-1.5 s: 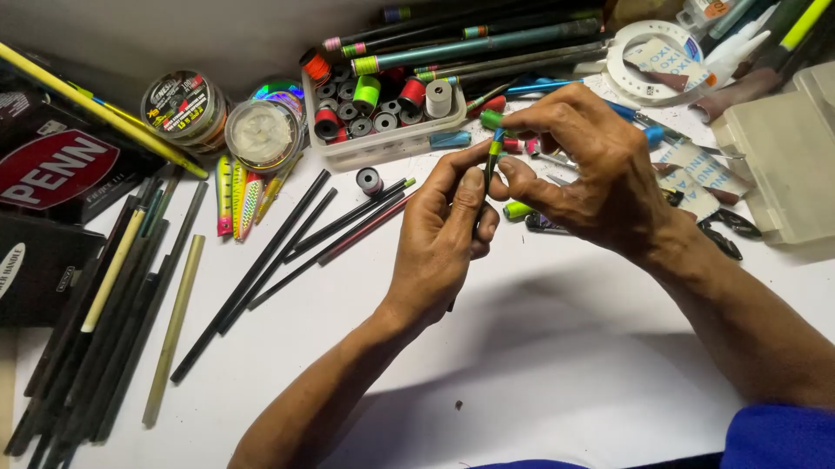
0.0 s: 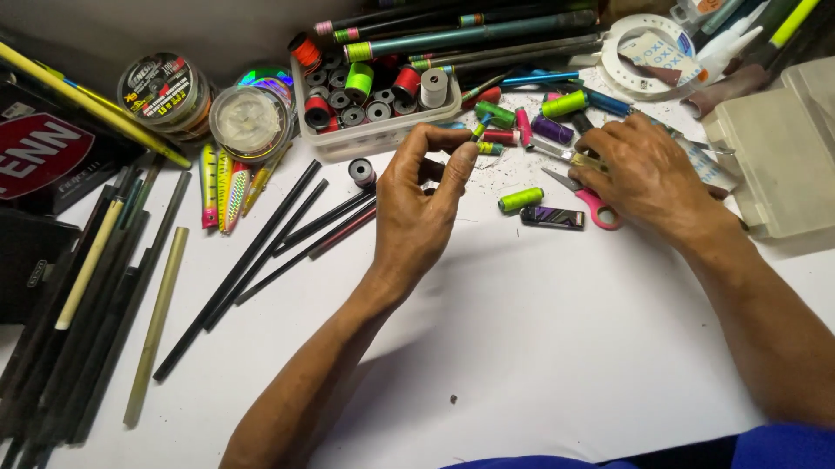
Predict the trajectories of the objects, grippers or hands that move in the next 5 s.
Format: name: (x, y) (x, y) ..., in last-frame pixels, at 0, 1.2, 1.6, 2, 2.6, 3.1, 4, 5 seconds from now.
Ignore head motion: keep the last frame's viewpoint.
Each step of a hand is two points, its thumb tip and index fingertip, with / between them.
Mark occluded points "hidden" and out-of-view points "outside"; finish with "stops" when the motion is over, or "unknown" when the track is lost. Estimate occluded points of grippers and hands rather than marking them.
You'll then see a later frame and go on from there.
black rod section with blue and lime wrapped tip: (459, 154) (456, 160) (450, 164) (449, 166) (450, 168) (456, 169) (456, 172) (466, 178)
yellow utility knife: (590, 163) (583, 108) (519, 179) (518, 182) (518, 185) (517, 185) (535, 186) (537, 194)
left hand: (473, 146)/(472, 145) (466, 153)/(463, 154) (467, 157)/(460, 153) (467, 158)/(461, 155) (465, 159)/(462, 158) (467, 164)/(468, 167) (495, 167)/(500, 171) (498, 170)/(501, 169)
right hand: (578, 173)/(589, 149) (580, 130)/(570, 94) (505, 187)/(503, 151) (506, 189)/(503, 154) (506, 190)/(502, 155) (508, 187)/(506, 168) (499, 190)/(500, 192) (506, 186)/(506, 170)

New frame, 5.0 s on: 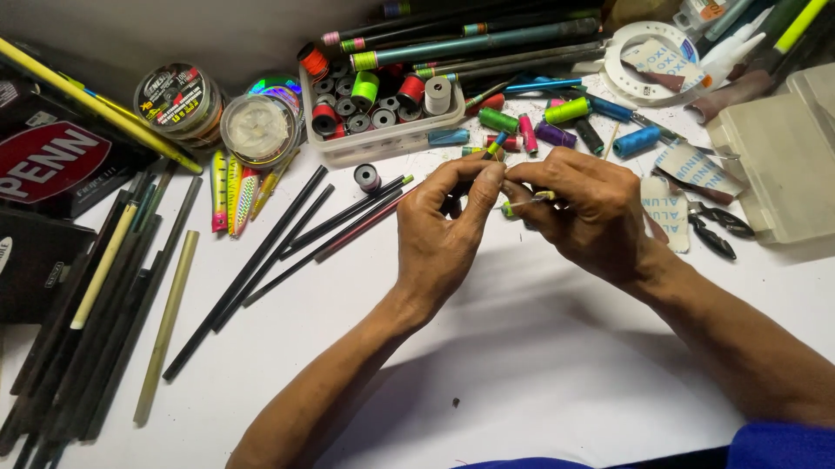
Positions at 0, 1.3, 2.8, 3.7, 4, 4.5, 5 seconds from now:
black rod section with blue and lime wrapped tip: (467, 182) (465, 185) (484, 174) (459, 152) (460, 145) (466, 152) (481, 169)
yellow utility knife: (538, 198) (527, 154) (625, 125) (629, 112) (642, 133) stops
black and purple lighter: (551, 219) (551, 219) (551, 219) (551, 219) (558, 211) (544, 156) (518, 156)
left hand: (498, 174)/(502, 174) (493, 168)/(494, 175) (488, 173)/(492, 149) (462, 158)/(480, 146) (457, 156)/(482, 140) (466, 158)/(493, 165) (472, 169)/(494, 186)
right hand: (506, 190)/(506, 175) (506, 164)/(520, 150) (611, 128)/(629, 117) (625, 115)/(629, 105) (558, 209)/(576, 196) (560, 186)/(570, 184) (516, 134)/(504, 177)

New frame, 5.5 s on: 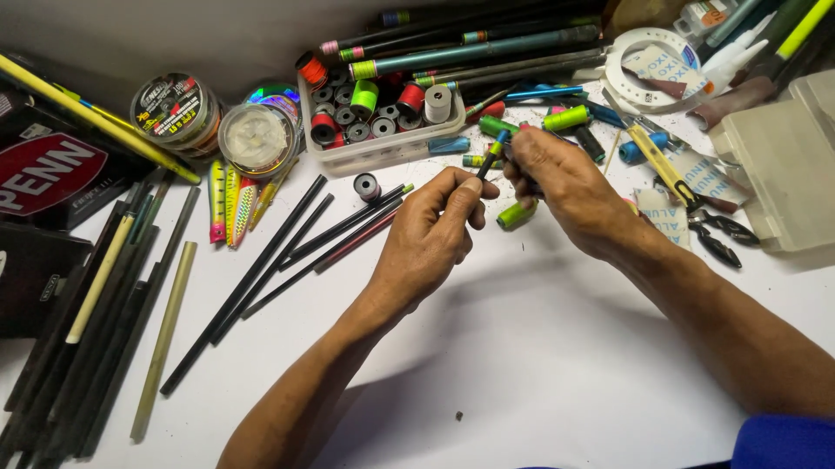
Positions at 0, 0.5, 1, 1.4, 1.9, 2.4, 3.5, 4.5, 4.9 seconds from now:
left hand: (470, 181)/(496, 193) (486, 188)/(505, 201) (479, 179)/(493, 207) (487, 191)/(487, 206) (472, 176)/(486, 200) (483, 186)/(490, 202) (484, 193)/(479, 191) (486, 189)/(484, 191) (478, 185)/(481, 204)
right hand: (521, 140)/(506, 170) (525, 153)/(514, 191) (528, 159)/(507, 190) (530, 161)/(507, 189) (532, 153)/(515, 191) (530, 159)/(511, 187) (535, 155)/(515, 185) (533, 153)/(518, 192) (530, 167)/(511, 195)

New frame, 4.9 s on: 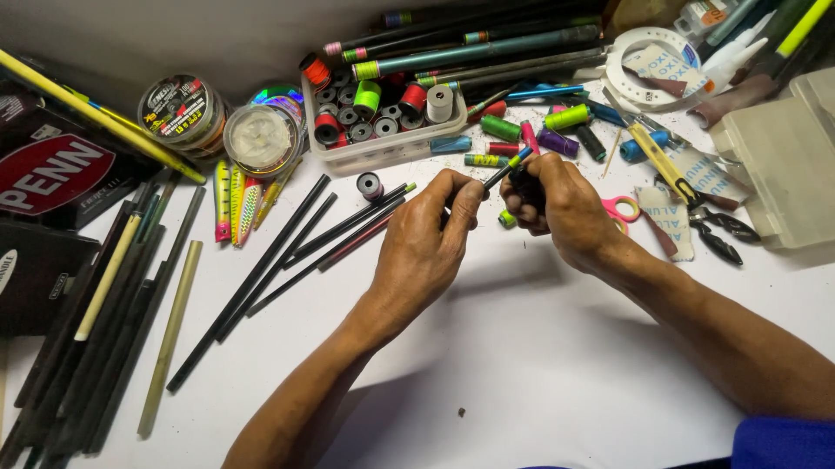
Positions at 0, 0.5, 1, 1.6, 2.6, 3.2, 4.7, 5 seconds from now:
black rod section with blue and lime wrapped tip: (488, 184) (479, 194) (482, 179) (469, 173) (443, 83) (469, 88) (460, 81) (454, 92)
black and purple lighter: (526, 188) (532, 186) (542, 179) hidden hidden hidden hidden hidden
lime green thread spool: (566, 119) (566, 119) (566, 119) (566, 119) (565, 121) (580, 108) (566, 195) (566, 195)
light pink thread spool: (556, 109) (556, 109) (556, 109) (556, 109) (556, 109) (556, 109) (572, 109) (579, 99)
left hand: (478, 182)/(481, 201) (494, 193)/(479, 181) (474, 185)/(476, 192) (463, 167)/(492, 176) (439, 81)/(466, 66) (469, 88)/(490, 86) (464, 86)/(487, 82) (460, 94)/(483, 94)
right hand: (529, 165)/(511, 193) (534, 164)/(512, 190) (540, 139)/(520, 188) (687, 116)/(704, 112) (578, 110)/(583, 101) (586, 124)/(592, 97) (585, 114)/(590, 96) (595, 108)/(598, 88)

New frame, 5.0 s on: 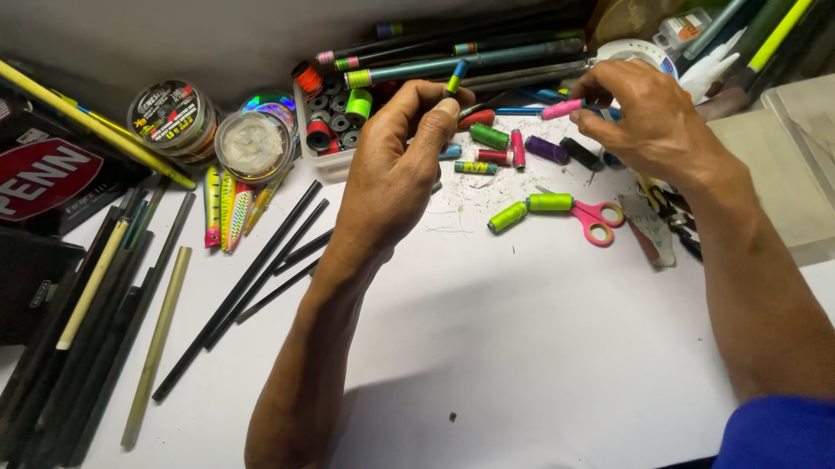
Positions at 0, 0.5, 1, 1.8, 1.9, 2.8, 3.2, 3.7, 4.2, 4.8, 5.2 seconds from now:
black rod section with blue and lime wrapped tip: (444, 102) (450, 148) (407, 128) (405, 123) (405, 123) (442, 143) (389, 134) (401, 137) (431, 149) (511, 164) (521, 163)
lime green thread spool: (549, 203) (549, 203) (549, 203) (544, 194) (544, 187) (577, 149) (595, 128) stops
lime green thread spool: (508, 218) (508, 218) (508, 218) (517, 207) (517, 200) (535, 151) (546, 121) stops
light pink thread spool: (564, 109) (533, 127) (553, 97) (482, 90) (482, 91) (518, 127) (567, 97) (512, 188) (525, 175) stops
left hand: (450, 104)/(472, 105) (510, 133)/(512, 117) (450, 109)/(460, 94) (457, 99)/(472, 97) (456, 100)/(469, 92) (499, 133)/(501, 129) (437, 128)/(433, 142) (453, 116)/(459, 136) (471, 138)/(472, 158) (507, 155)/(534, 153) (528, 159)/(549, 174)
right hand: (580, 118)/(582, 100) (541, 132)/(542, 113) (565, 103)/(570, 84) (526, 211)/(524, 208) (528, 205)/(518, 195) (524, 141)/(516, 118) (578, 104)/(570, 92) (525, 198)/(526, 188) (516, 148)/(515, 148) (537, 137)/(542, 127) (551, 114)/(556, 107)

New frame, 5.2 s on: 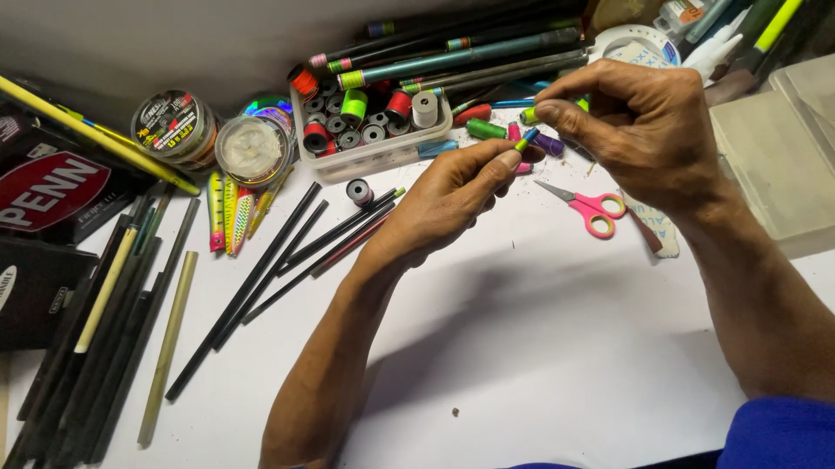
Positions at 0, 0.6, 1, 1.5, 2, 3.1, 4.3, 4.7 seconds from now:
black rod section with blue and lime wrapped tip: (509, 158) (492, 149) (487, 148) (481, 149) (484, 147) (486, 152) (474, 148) (479, 160)
left hand: (515, 154)/(539, 168) (495, 146)/(493, 169) (494, 149)/(488, 164) (483, 148)/(485, 165) (478, 148)/(487, 163) (483, 148)/(463, 178) (476, 146)/(473, 171) (474, 162)/(474, 185)
right hand: (538, 106)/(542, 99) (576, 59)/(585, 62) (520, 156)/(501, 107) (531, 132)/(529, 137) (534, 123)/(533, 123) (564, 86)/(569, 93) (583, 100)/(606, 83) (502, 187)/(475, 144)

